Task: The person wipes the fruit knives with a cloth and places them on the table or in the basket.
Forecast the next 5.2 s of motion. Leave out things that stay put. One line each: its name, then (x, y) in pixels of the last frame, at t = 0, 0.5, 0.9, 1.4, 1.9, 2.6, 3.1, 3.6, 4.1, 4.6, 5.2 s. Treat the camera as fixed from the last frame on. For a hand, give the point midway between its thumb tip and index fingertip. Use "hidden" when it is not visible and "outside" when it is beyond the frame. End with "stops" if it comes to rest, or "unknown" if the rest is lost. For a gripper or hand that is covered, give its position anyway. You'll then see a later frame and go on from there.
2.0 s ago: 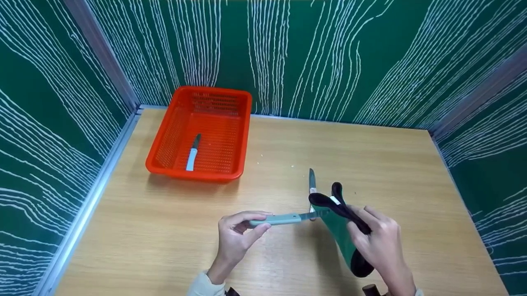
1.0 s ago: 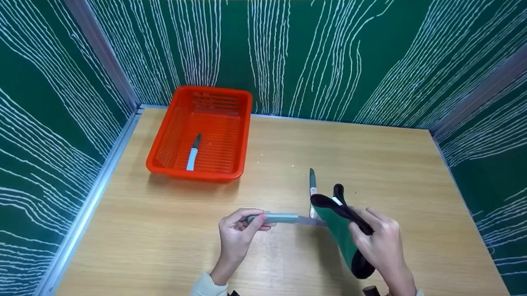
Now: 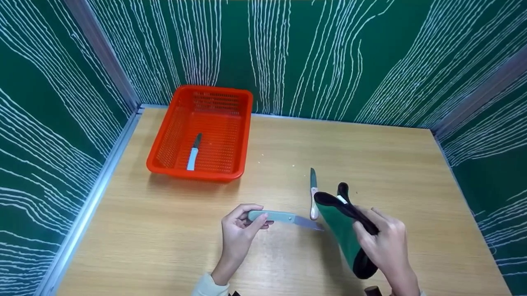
green cloth with black edging: (346, 228) (346, 222) (332, 217) (323, 208) (323, 207) (340, 230) (349, 224) (333, 220) (319, 206) (320, 206) (326, 224)
right hand: (367, 214) (372, 210) (344, 209) (314, 220) (323, 218) (357, 215) (374, 212) (347, 210) (312, 220) (317, 220) (338, 219)

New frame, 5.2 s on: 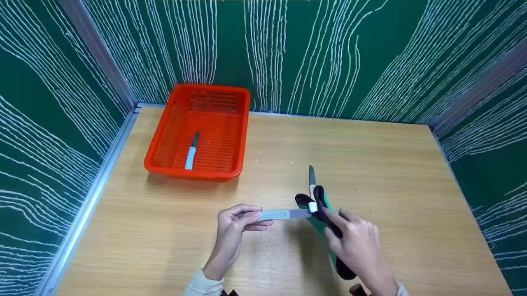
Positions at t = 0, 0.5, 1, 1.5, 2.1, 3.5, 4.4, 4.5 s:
green cloth with black edging: (324, 221) (341, 228) (337, 222) (323, 203) (320, 203) (331, 226) (326, 211) (322, 209)
right hand: (337, 216) (358, 212) (360, 209) (321, 215) (317, 219) (347, 212) (331, 208) (326, 210)

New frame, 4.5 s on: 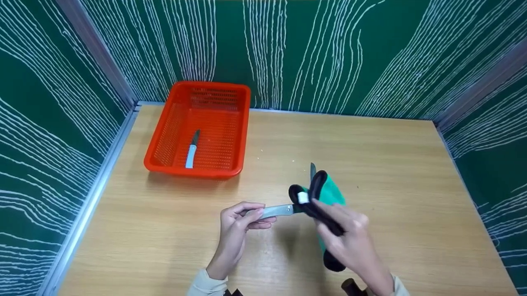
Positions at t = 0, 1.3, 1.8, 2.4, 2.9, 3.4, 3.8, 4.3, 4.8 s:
fruit knife with pale green handle: (283, 210) (278, 210) (264, 201) (242, 176) (217, 156) (206, 144) (203, 140) (205, 138) (208, 140)
green cloth with black edging: (324, 208) (324, 205) (348, 225) (352, 228) (358, 226) (367, 227) (371, 228) (368, 229) (363, 233)
left hand: (275, 206) (267, 209) (254, 205) (236, 188) (220, 169) (212, 154) (213, 147) (218, 143) (221, 152)
right hand: (327, 209) (333, 214) (363, 212) (368, 213) (375, 209) (385, 207) (388, 209) (387, 212) (380, 217)

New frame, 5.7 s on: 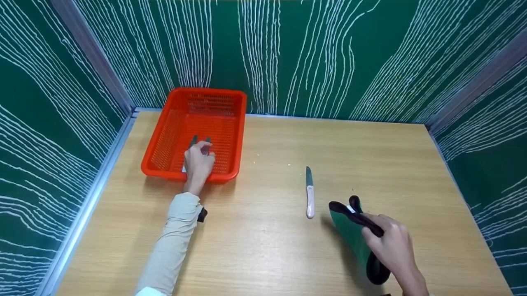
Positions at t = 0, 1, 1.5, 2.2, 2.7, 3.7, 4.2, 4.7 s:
fruit knife with pale green handle: (207, 144) (204, 155) stops
fruit knife with pink handle: (310, 192) (310, 192) (310, 192) (310, 192) (310, 191) (304, 188) (299, 185) (297, 188)
green cloth with black edging: (357, 234) (360, 236) (360, 234) (360, 229) (358, 225) stops
left hand: (224, 148) (265, 158) (285, 173) (311, 189) (323, 197) (312, 198) (305, 190) (301, 191)
right hand: (375, 220) (378, 219) (380, 217) (384, 213) (384, 209) (381, 209) (382, 209) (386, 207)

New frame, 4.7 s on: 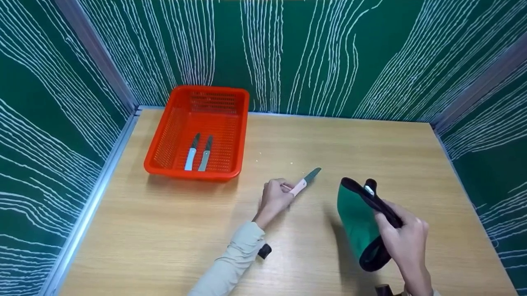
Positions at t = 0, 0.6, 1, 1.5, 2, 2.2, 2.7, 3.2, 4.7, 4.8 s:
fruit knife with pink handle: (300, 187) (293, 195) (288, 208) (283, 217) (283, 218) (284, 217) (279, 217) (282, 218) (275, 213) (275, 213)
green cloth with black edging: (362, 222) (361, 211) (346, 210) (319, 202) (318, 203) (319, 201) (326, 216) (341, 215) (318, 217) (323, 219)
left hand: (303, 190) (293, 200) (286, 211) (285, 218) (283, 222) (281, 224) (274, 222) (277, 224) (270, 214) (269, 213)
right hand: (389, 206) (391, 198) (372, 198) (313, 215) (312, 218) (316, 216) (340, 206) (365, 205) (333, 210) (339, 208)

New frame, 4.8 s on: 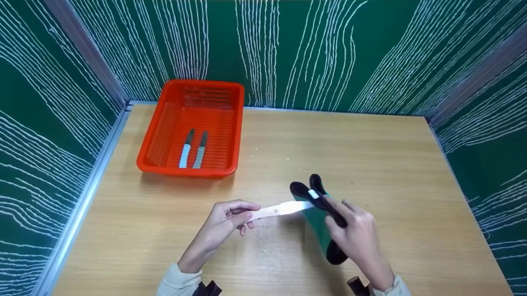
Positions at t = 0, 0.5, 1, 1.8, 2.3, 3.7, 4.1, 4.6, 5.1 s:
green cloth with black edging: (322, 215) (338, 212) (321, 213) (315, 205) (328, 215) (315, 196) (316, 194) (321, 212) (331, 212)
right hand: (338, 204) (363, 202) (332, 207) (324, 210) (346, 201) (311, 212) (322, 207) (336, 203) (348, 201)

